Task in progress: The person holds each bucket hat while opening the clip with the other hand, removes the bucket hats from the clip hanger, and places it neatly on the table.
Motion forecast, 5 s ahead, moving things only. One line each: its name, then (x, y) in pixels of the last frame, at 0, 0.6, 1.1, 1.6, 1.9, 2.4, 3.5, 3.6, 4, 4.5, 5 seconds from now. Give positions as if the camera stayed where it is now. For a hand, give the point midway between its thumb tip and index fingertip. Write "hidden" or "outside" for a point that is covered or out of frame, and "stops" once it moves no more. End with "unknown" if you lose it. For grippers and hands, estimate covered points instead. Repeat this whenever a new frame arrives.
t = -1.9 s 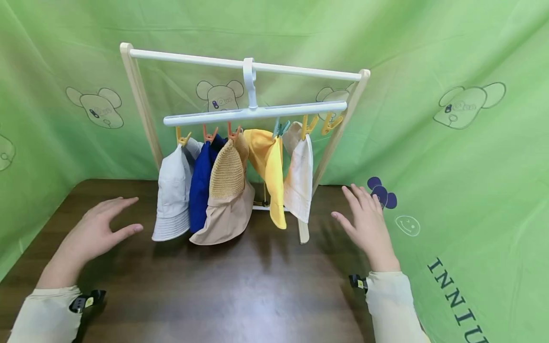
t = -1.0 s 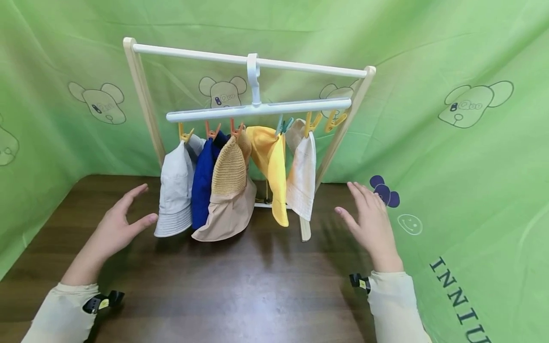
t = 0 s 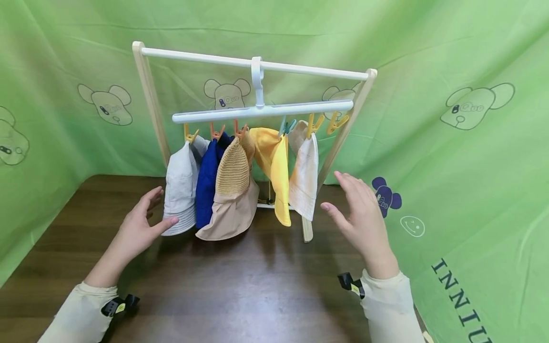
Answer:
left hand: (184, 203) (187, 205) (187, 204) (180, 197) (178, 187) (183, 167) (205, 136) (207, 136) (211, 140) stops
right hand: (344, 189) (302, 181) (275, 178) (253, 178) (244, 182) (228, 192) (179, 232) (178, 233) (176, 211) (184, 202) (202, 187)

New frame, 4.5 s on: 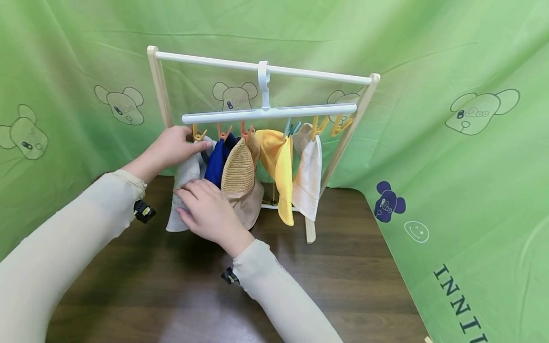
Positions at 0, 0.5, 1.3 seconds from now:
right hand: (191, 199) (209, 185) (207, 168)

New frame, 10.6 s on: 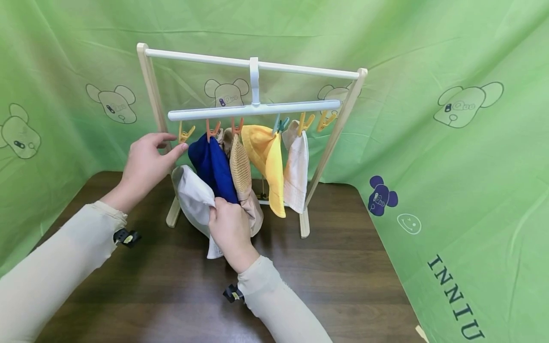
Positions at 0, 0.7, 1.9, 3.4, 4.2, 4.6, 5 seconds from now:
light gray bucket hat: (196, 202) (193, 204) (180, 214) (150, 227) stops
left hand: (195, 141) (171, 159) (132, 195) (110, 203) stops
right hand: (229, 210) (228, 213) (213, 224) (175, 247) (157, 250) (151, 251) (151, 255)

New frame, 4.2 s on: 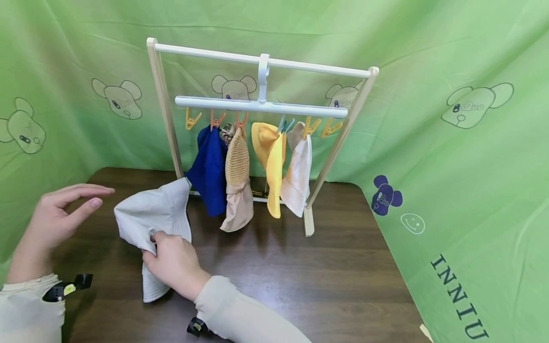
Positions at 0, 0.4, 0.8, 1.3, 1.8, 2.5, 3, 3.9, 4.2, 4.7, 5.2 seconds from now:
light gray bucket hat: (156, 225) (156, 225) (158, 226) (157, 227) (156, 232) (161, 237) stops
left hand: (118, 198) (122, 198) (119, 197) (118, 197) (119, 198) (120, 198) (117, 198) (123, 199) (125, 200) (131, 202) (131, 202)
right hand: (164, 246) (157, 248) (157, 251) (152, 254) (153, 261) (155, 263) (157, 257) (172, 239) (185, 226) (204, 211) (222, 194)

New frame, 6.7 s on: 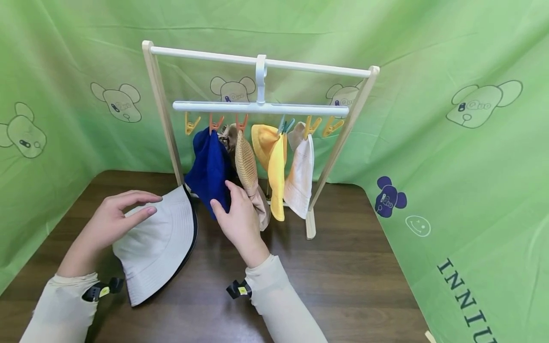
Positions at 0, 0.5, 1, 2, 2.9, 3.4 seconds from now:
left hand: (171, 205) (192, 187) (211, 158) (230, 127) (236, 124) (238, 122)

